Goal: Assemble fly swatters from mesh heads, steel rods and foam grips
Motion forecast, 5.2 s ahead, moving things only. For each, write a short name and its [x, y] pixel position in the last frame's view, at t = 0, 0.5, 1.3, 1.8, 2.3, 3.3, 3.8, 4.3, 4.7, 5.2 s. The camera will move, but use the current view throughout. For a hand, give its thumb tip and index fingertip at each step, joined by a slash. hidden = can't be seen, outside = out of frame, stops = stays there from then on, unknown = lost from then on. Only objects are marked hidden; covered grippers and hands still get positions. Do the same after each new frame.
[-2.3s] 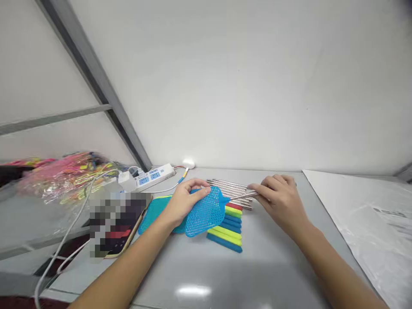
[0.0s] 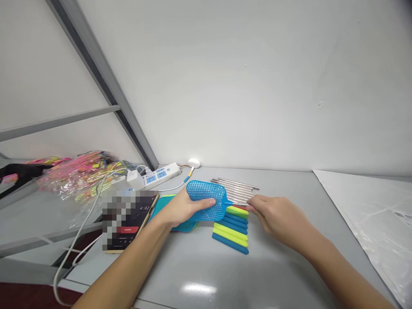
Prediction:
blue telescopic fly swatter: [221, 202] [221, 200] [213, 191] [217, 195] [188, 176] [165, 168] [258, 227] [297, 256] [260, 291] outside
left hand: [217, 201]/[220, 194] [217, 200]/[220, 191] [225, 196]/[236, 198] [226, 200]/[234, 208] [198, 175]/[203, 179] [180, 171]/[191, 180] [159, 171]/[164, 180] [143, 178]/[142, 189] [125, 222]/[126, 230] outside
right hand: [253, 207]/[258, 215] [251, 202]/[257, 211] [232, 211]/[235, 225] [229, 209]/[231, 231] [238, 211]/[253, 228] [242, 210]/[256, 222] [373, 289]/[395, 300] outside outside outside

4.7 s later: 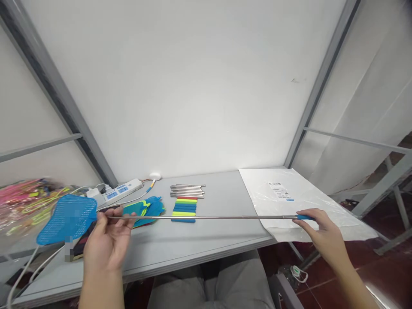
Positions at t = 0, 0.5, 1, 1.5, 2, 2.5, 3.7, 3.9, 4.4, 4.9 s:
blue telescopic fly swatter: [187, 218] [241, 238] [241, 243] [241, 247] [255, 234] [198, 234] [161, 252] [162, 251] [189, 213] [229, 188]
left hand: [104, 215]/[109, 213] [165, 238]/[177, 235] [124, 255]/[144, 232] [136, 254]/[152, 243] [178, 252]/[190, 243] [108, 256]/[123, 242] [156, 249]/[171, 233] [155, 244]/[173, 235] [173, 224]/[187, 218] [171, 234]/[172, 231]
right hand: [296, 218]/[298, 214] [265, 239]/[260, 233] [272, 241]/[270, 239] [261, 247]/[259, 242] [212, 246]/[215, 243] [245, 227]/[254, 222] [189, 269]/[196, 280] [188, 273]/[187, 298] [202, 237]/[199, 243] [228, 199]/[232, 195]

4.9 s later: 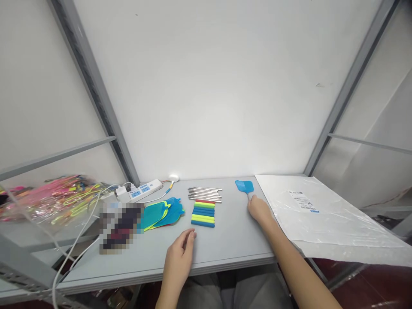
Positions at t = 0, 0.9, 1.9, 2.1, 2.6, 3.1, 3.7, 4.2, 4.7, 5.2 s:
blue foam grip: [203, 224] [203, 224] [204, 231] [205, 230] [193, 238] [191, 230] [192, 233] [198, 233] [203, 232] [210, 232]
telescopic steel rod: [206, 189] [206, 189] [211, 188] [225, 176] [241, 175] [220, 204] [219, 209] [222, 212] [209, 200] [220, 202]
left hand: [195, 235]/[194, 233] [196, 227]/[198, 226] [201, 236]/[202, 233] [203, 234]/[203, 234] [193, 230]/[195, 234] [192, 232]/[195, 235] [193, 236]/[196, 239] [202, 233]/[208, 222] [210, 220]/[216, 223] [215, 232]/[218, 237]
right hand: [247, 204]/[250, 200] [241, 219]/[240, 215] [223, 186]/[224, 187] [239, 175]/[237, 173] [235, 176]/[237, 174] [197, 222]/[200, 227] [197, 228]/[201, 232] [197, 229]/[182, 226] [210, 196]/[207, 190] [213, 187]/[221, 206]

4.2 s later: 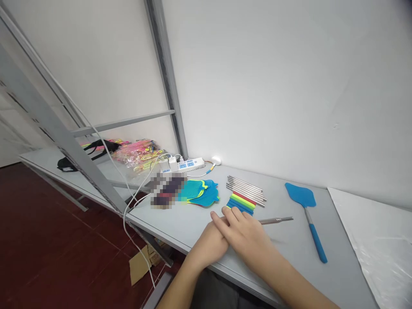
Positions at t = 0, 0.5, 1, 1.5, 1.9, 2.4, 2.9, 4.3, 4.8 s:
blue foam grip: [228, 229] [235, 234] [243, 239] [222, 245] [225, 256] [222, 235] [171, 221] [242, 251] [240, 250]
telescopic steel rod: [265, 221] [251, 201] [269, 212] [255, 227] [260, 241] [234, 206] [161, 199] [278, 258] [277, 254]
blue mesh swatter head: [192, 191] [192, 191] [192, 191] [192, 191] [192, 191] [192, 191] [188, 192] [332, 255] [329, 250]
left hand: [232, 232]/[243, 223] [246, 224]/[253, 230] [249, 242]/[252, 249] [202, 207]/[216, 208] [202, 207]/[220, 218] [221, 217]/[227, 224] [166, 203]/[173, 202] [259, 258]/[264, 252] [258, 255]/[263, 249]
right hand: [228, 226]/[213, 215] [255, 198]/[251, 186] [264, 188]/[271, 222] [266, 203]/[264, 234] [267, 216]/[266, 251] [231, 195]/[217, 215] [187, 205]/[189, 190] [318, 256]/[308, 262] [313, 252]/[306, 259]

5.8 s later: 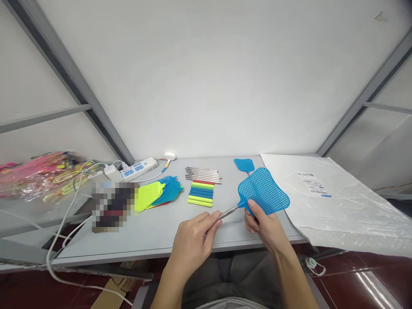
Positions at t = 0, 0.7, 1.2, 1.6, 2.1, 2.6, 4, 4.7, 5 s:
blue foam grip: [205, 233] hidden hidden hidden [139, 276] [145, 260] [121, 259] [105, 267] [111, 271]
telescopic steel rod: [229, 212] [235, 240] [254, 254] [256, 262] [249, 253] [251, 252] [278, 252] [279, 254] [285, 259]
blue mesh swatter head: [263, 192] [271, 219] [302, 238] [310, 256] [404, 276] outside outside outside outside
left hand: [217, 223]/[222, 215] [233, 249]/[230, 256] [255, 265]/[251, 265] [255, 273]/[252, 276] [194, 264]/[191, 271] [199, 257]/[201, 256] [167, 233]/[166, 259] [147, 236]/[156, 256] [173, 239]/[181, 263]
right hand: [250, 202]/[254, 214] [245, 228]/[249, 250] [260, 244]/[259, 259] [262, 254]/[270, 272] [313, 234]/[324, 259] [267, 241]/[274, 266] [298, 232]/[313, 262] [284, 233]/[293, 258] [274, 237]/[282, 264]

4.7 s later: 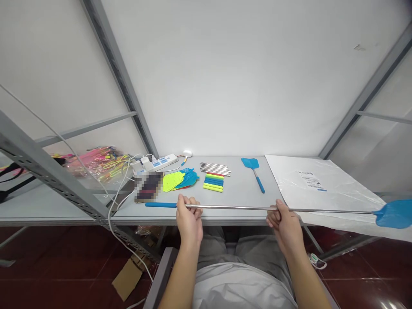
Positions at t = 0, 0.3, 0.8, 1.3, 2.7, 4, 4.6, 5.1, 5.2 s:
blue foam grip: [162, 205] [163, 209] [142, 204] [130, 204] [195, 207] [169, 211] [213, 211] [254, 216] [255, 224]
telescopic steel rod: [270, 209] [274, 213] [258, 212] [232, 207] [255, 211] [228, 207] [237, 210] [267, 197] [262, 195]
blue mesh swatter head: [397, 215] [391, 218] [380, 220] [358, 206] [332, 213] [298, 203] [272, 211] [288, 169] [272, 163]
left hand: [183, 193]/[188, 208] [199, 197]/[204, 213] [174, 194]/[179, 209] [155, 194]/[163, 207] [198, 196]/[202, 206] [149, 204]/[152, 212] [195, 198]/[200, 208] [251, 214]/[254, 220] [255, 211]/[261, 215]
right hand: [276, 200]/[282, 218] [269, 203]/[274, 222] [267, 204]/[275, 223] [289, 197]/[292, 215] [269, 202]/[262, 214] [292, 200]/[277, 193] [260, 207]/[248, 199] [258, 201]/[254, 191] [255, 199]/[253, 189]

